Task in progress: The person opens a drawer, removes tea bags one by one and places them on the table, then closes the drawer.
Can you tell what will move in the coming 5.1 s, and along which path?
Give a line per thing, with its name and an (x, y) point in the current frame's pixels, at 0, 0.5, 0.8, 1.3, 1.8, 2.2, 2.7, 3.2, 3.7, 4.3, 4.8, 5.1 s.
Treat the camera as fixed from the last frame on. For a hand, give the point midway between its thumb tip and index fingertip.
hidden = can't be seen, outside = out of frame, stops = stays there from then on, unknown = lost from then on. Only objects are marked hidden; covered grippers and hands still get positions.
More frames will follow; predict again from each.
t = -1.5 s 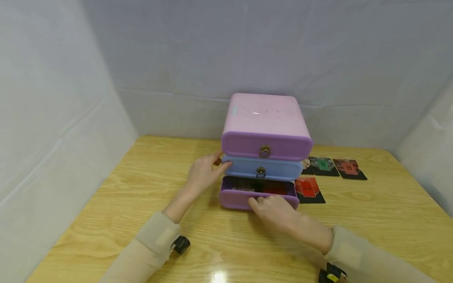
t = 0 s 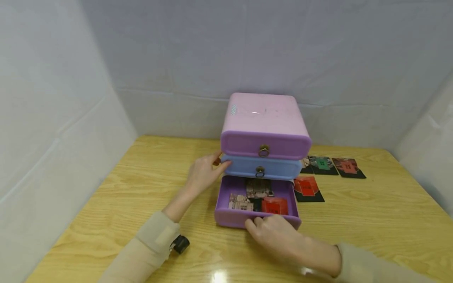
beige and black tea bag: (259, 189) (259, 189) (259, 189) (259, 189) (259, 189) (259, 189) (259, 189) (259, 189) (257, 201) (260, 205) (271, 206) (262, 201)
right hand: (250, 225) (250, 233) (248, 236) (248, 242) (246, 249) (246, 228) (257, 194) (248, 195) (244, 198) (251, 201) (255, 196) (257, 190)

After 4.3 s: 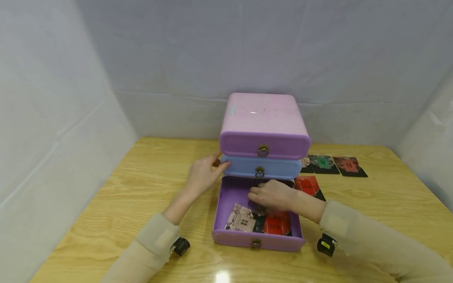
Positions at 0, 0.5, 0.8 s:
beige and black tea bag: (258, 207) (269, 207) (259, 203)
right hand: (251, 202) (255, 196) (257, 191)

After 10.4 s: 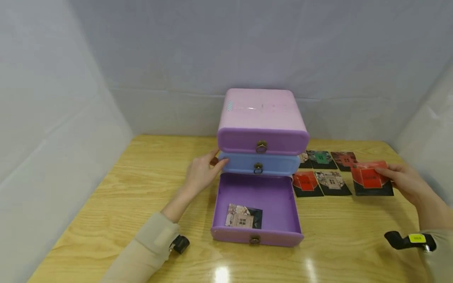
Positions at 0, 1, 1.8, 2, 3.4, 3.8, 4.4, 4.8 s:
red and black tea bag: (372, 178) (363, 185) stops
right hand: (359, 167) (358, 181) (359, 175) unknown

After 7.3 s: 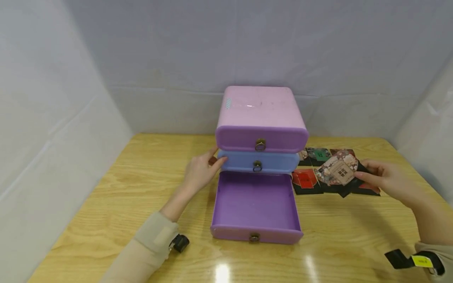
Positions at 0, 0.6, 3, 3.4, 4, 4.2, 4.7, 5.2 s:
beige and black tea bag: hidden (381, 168) (392, 182) stops

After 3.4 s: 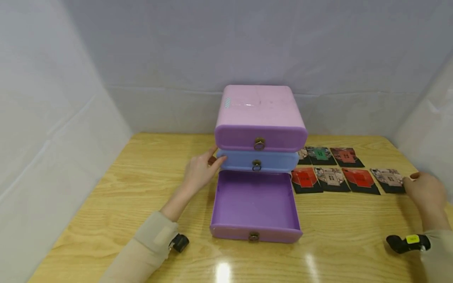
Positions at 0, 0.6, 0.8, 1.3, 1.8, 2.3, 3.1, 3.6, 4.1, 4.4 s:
purple bottom drawer: (255, 206) (255, 206) (255, 206) (255, 206) (255, 206) (255, 206) (256, 204) (258, 199) stops

